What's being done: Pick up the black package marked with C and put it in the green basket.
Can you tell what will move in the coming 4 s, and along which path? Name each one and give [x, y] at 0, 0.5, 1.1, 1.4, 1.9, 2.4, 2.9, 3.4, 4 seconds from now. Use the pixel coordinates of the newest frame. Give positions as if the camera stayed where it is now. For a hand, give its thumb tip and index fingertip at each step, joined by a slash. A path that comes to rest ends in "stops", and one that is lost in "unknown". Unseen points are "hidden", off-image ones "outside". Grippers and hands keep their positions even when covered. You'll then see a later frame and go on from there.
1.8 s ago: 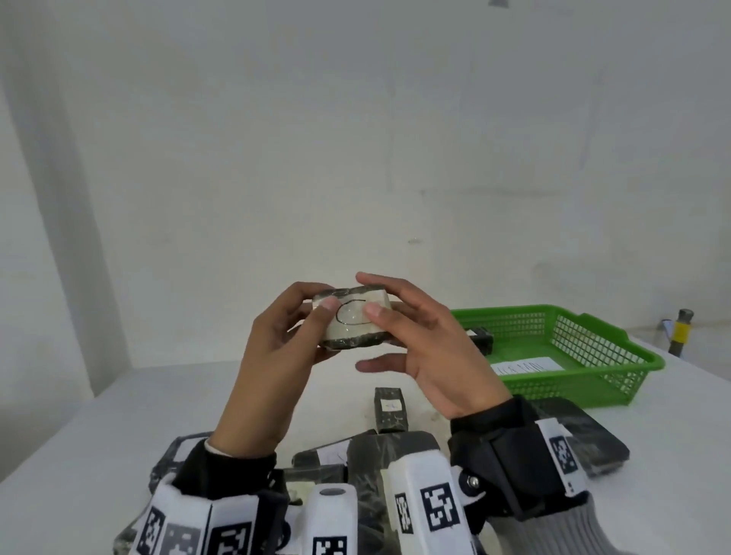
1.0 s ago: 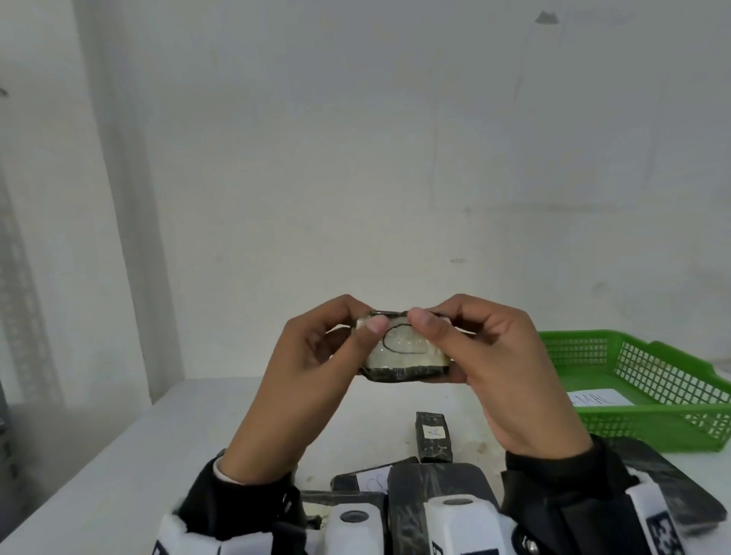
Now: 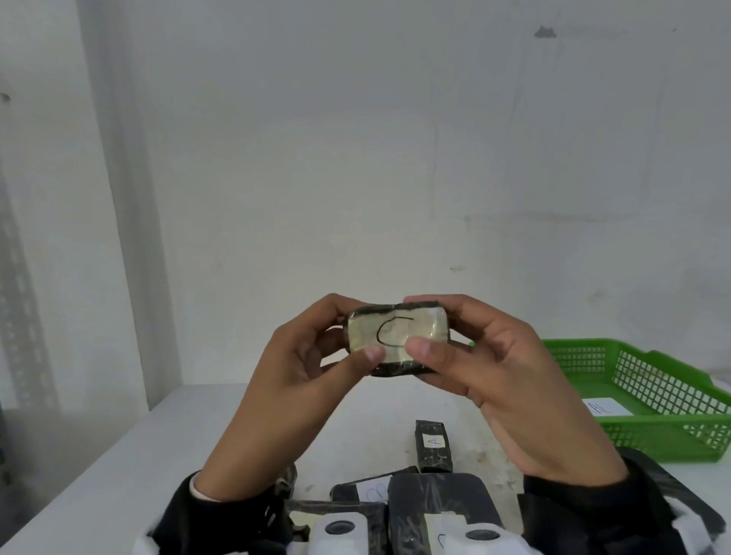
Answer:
small black package marked C: [396, 338] [396, 336] [386, 325] [380, 338] [394, 342] [405, 351] [398, 335] [384, 322] [397, 336]
left hand: [382, 354]/[383, 333] [395, 363]/[388, 288] [371, 326]/[366, 315] [357, 321]/[370, 343] [376, 312]/[397, 326] [387, 333]/[409, 331] [381, 325]/[394, 318] [376, 332]/[375, 308] [379, 348]/[390, 321]
right hand: [404, 357]/[405, 317] [403, 360]/[404, 317] [421, 327]/[408, 289] [411, 342]/[387, 326] [429, 322]/[397, 336] [425, 321]/[403, 337] [426, 327]/[403, 327] [413, 347]/[392, 314] [428, 334]/[405, 322]

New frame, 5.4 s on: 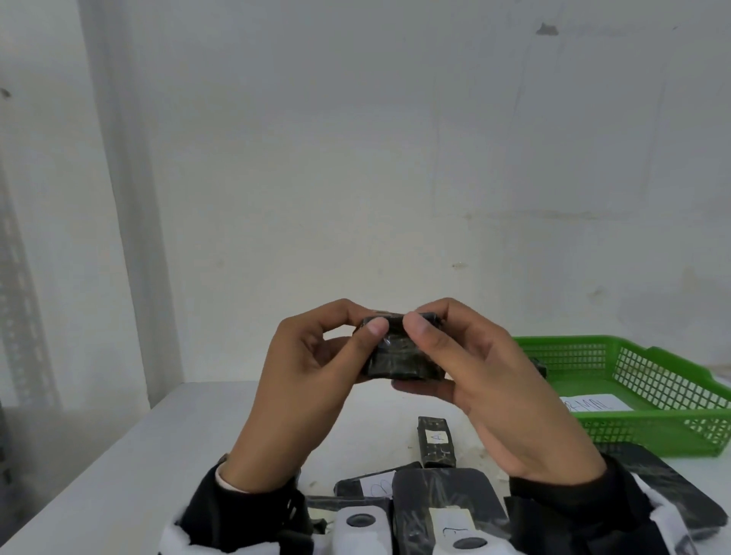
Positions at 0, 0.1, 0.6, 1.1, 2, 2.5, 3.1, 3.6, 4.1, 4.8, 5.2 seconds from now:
small black package marked C: [401, 347] [407, 354] [415, 343] [401, 329] [407, 332] [407, 333] [400, 331] [409, 342] [403, 344] [396, 336] [415, 329]
left hand: [390, 326]/[390, 339] [396, 330]/[397, 343] [405, 349]/[408, 335] [398, 358]/[397, 308] [395, 340]/[397, 292] [380, 334]/[382, 280] [376, 324]/[385, 328] [413, 353]/[403, 343] [390, 315]/[387, 343] [384, 316]/[381, 345] [388, 332]/[392, 318]
right hand: [411, 330]/[405, 347] [419, 331]/[417, 345] [425, 340]/[423, 339] [409, 352]/[399, 305] [430, 340]/[409, 317] [408, 329]/[422, 295] [421, 336]/[405, 279] [441, 321]/[411, 310] [421, 332]/[401, 324] [416, 337]/[397, 311] [411, 335]/[424, 302]

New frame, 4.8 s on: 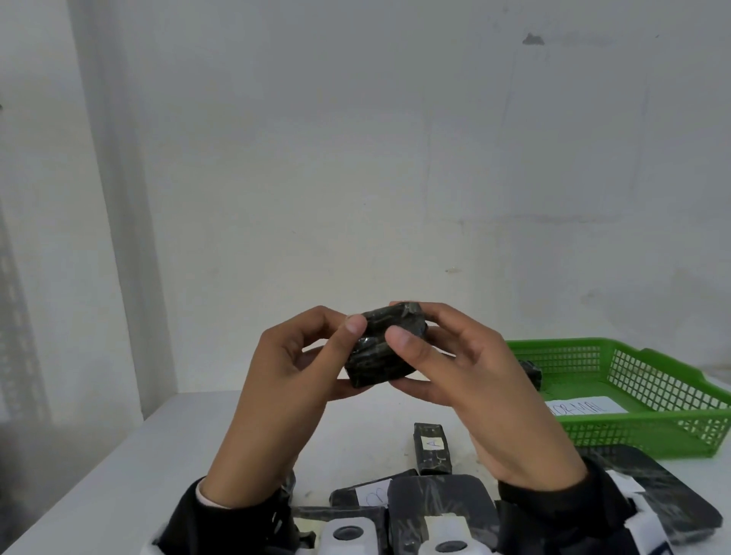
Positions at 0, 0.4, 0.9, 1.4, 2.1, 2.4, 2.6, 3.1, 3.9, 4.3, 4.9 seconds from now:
small black package marked C: [385, 343] [404, 336] [379, 328] [389, 337] [391, 341] [388, 339] [384, 336] [375, 332] [386, 334] [396, 348] [391, 342]
left hand: [373, 323]/[372, 352] [377, 340]/[382, 325] [375, 346]/[376, 319] [380, 335]/[391, 314] [380, 321]/[402, 323] [374, 318]/[402, 326] [376, 319]/[396, 322] [374, 362]/[362, 281] [368, 334]/[366, 325] [387, 331]/[377, 339] [379, 323]/[370, 350]
right hand: [404, 344]/[387, 318] [401, 342]/[413, 309] [414, 357]/[394, 305] [410, 325]/[379, 325] [420, 328]/[382, 331] [410, 335]/[379, 323] [390, 339]/[372, 323] [404, 350]/[400, 280] [400, 331]/[387, 300] [426, 327]/[391, 331] [410, 337]/[387, 307]

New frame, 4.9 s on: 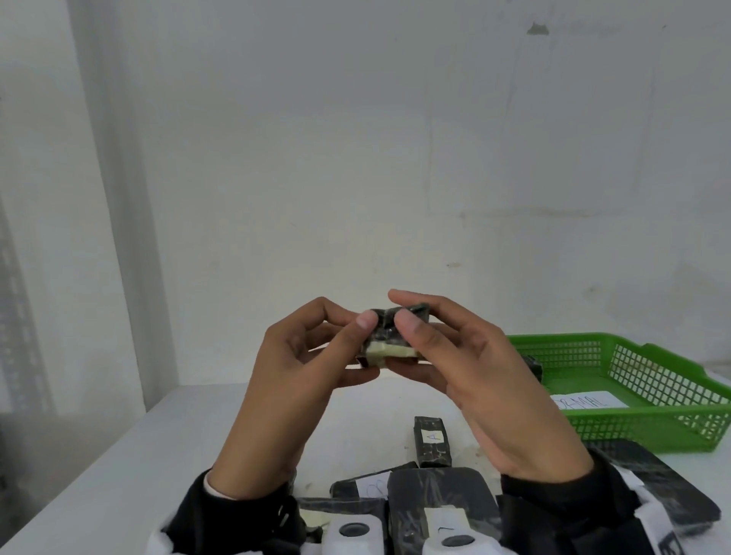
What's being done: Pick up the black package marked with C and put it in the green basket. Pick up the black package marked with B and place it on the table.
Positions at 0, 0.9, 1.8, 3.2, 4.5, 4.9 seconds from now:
small black package marked C: [392, 335] [387, 329] [505, 336] [563, 370] stops
large flat black package marked B: [443, 515] [443, 515] [443, 515] hidden [437, 520] [429, 443]
left hand: [379, 316]/[371, 343] [341, 327]/[357, 326] [472, 340]/[473, 328] [508, 387]/[502, 363] outside/[377, 533] [410, 446]/[372, 412]
right hand: [410, 330]/[387, 300] [420, 336]/[400, 309] [537, 328]/[531, 327] [569, 356]/[580, 368] [480, 548]/[475, 535] [474, 453]/[457, 437]

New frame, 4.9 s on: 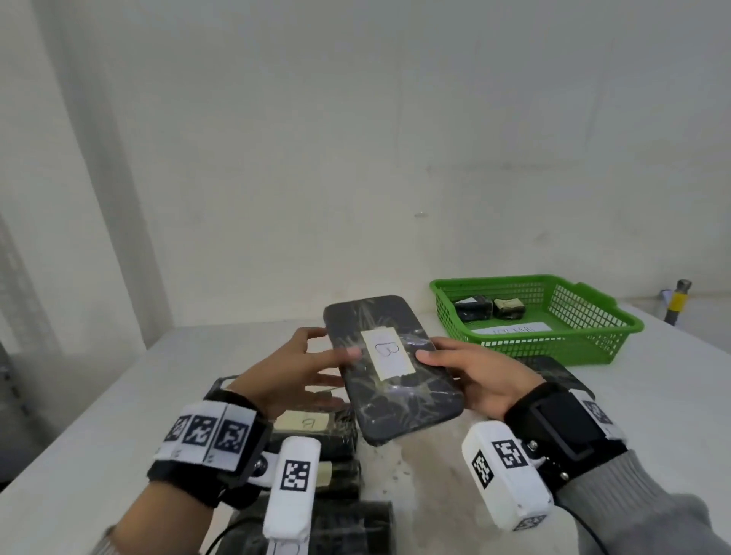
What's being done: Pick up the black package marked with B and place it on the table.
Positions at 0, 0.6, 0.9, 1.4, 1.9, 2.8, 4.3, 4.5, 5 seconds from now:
large flat black package marked B: [391, 364] [329, 305] [323, 303] [327, 296] [328, 297] [332, 303] [354, 266] [346, 269] [349, 280]
left hand: [365, 355]/[340, 337] [277, 296]/[264, 285] [257, 283]/[248, 267] [262, 262]/[259, 261] [266, 264]/[258, 259] [246, 234]/[265, 243] [299, 299]/[287, 244] [283, 280]/[285, 249] [241, 223]/[292, 231]
right hand: [415, 361]/[404, 352] [371, 290]/[368, 287] [352, 267]/[352, 250] [337, 265]/[352, 226] [320, 261]/[343, 230] [354, 232]/[355, 243] [365, 289]/[380, 216] [360, 286]/[373, 218] [375, 257]/[374, 214]

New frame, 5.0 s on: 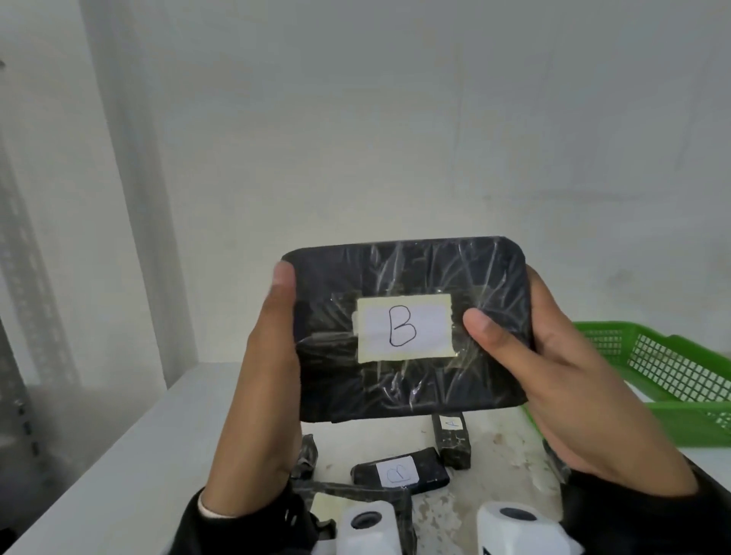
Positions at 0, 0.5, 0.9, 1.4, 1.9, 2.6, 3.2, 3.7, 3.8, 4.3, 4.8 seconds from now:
large flat black package marked B: [407, 328] [406, 330] [395, 322] [412, 308] [419, 314] [414, 326] [412, 334] [421, 333] [409, 329] [409, 321] [409, 315]
left hand: [298, 267]/[356, 274] [335, 293]/[342, 273] [322, 282]/[329, 260] [358, 295]/[346, 248] [344, 286]/[354, 270] [366, 315]/[346, 295] [391, 335]/[351, 290] [396, 339]/[356, 286] [379, 334]/[350, 288] [390, 335]/[345, 284] [327, 296]/[335, 289]
right hand: [478, 317]/[466, 255] [480, 297]/[470, 243] [550, 270]/[455, 257] [532, 273]/[465, 270] [502, 293]/[473, 301] [504, 291]/[456, 307] [472, 327]/[461, 321] [454, 331]/[460, 307] [442, 347]/[449, 304] [451, 352]/[457, 286] [446, 341]/[455, 276]

